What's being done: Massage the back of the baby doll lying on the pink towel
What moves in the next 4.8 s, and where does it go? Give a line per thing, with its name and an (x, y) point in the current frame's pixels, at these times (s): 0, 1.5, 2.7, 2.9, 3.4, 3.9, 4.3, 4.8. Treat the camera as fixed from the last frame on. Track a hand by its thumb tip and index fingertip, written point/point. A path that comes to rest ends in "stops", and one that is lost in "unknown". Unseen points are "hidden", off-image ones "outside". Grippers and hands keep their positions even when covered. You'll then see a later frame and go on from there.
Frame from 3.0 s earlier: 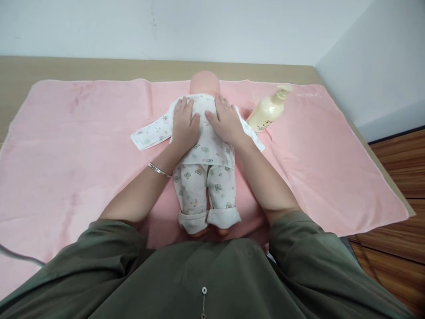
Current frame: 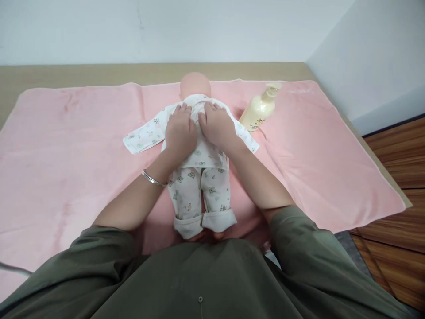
left hand: (192, 120)/(192, 106) (194, 116)/(195, 109) (201, 119)/(198, 116) (193, 117)/(193, 110) (197, 119)/(200, 119) unknown
right hand: (200, 111)/(204, 107) (201, 119)/(203, 129) (201, 108)/(203, 103) (198, 113)/(201, 113) (200, 111)/(203, 103) (196, 118)/(199, 108) (197, 116)/(201, 100) (199, 123)/(199, 115)

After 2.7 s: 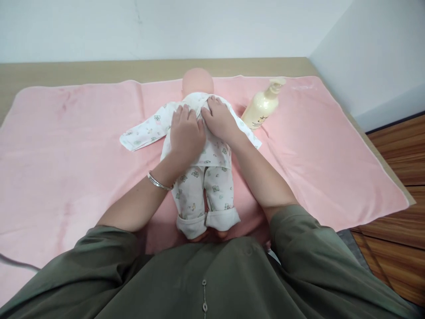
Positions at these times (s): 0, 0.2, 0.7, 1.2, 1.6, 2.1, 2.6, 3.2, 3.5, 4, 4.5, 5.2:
left hand: (203, 116)/(199, 113) (194, 114)/(194, 108) (199, 117)/(201, 117) unknown
right hand: (203, 105)/(204, 100) (200, 110)/(202, 111) (201, 108)/(204, 100) (197, 115)/(200, 105) (198, 114)/(202, 97) (201, 121)/(200, 112) (202, 116)/(198, 112) (199, 115)/(198, 106) (201, 111)/(200, 103) (195, 126)/(192, 111) (197, 113)/(199, 98) (192, 122)/(193, 104)

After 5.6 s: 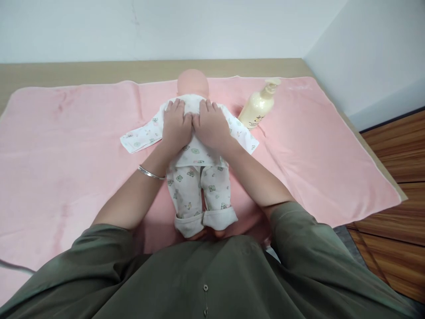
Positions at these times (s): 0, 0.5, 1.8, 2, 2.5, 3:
left hand: (190, 112)/(186, 101) (197, 116)/(195, 104) (194, 114)/(195, 116) (190, 110)/(187, 100) (187, 112)/(186, 104) (183, 114)/(184, 103)
right hand: (195, 115)/(202, 101) (199, 110)/(201, 96) (200, 107)/(202, 110) (194, 114)/(198, 122) (197, 112)/(201, 103) (196, 111)/(195, 100)

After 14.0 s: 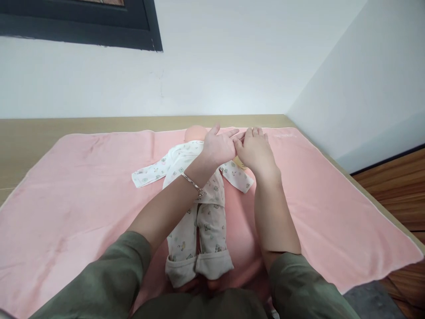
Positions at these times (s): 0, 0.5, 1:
left hand: (222, 117)/(245, 127) (220, 134)/(238, 136) (203, 142)/(221, 141)

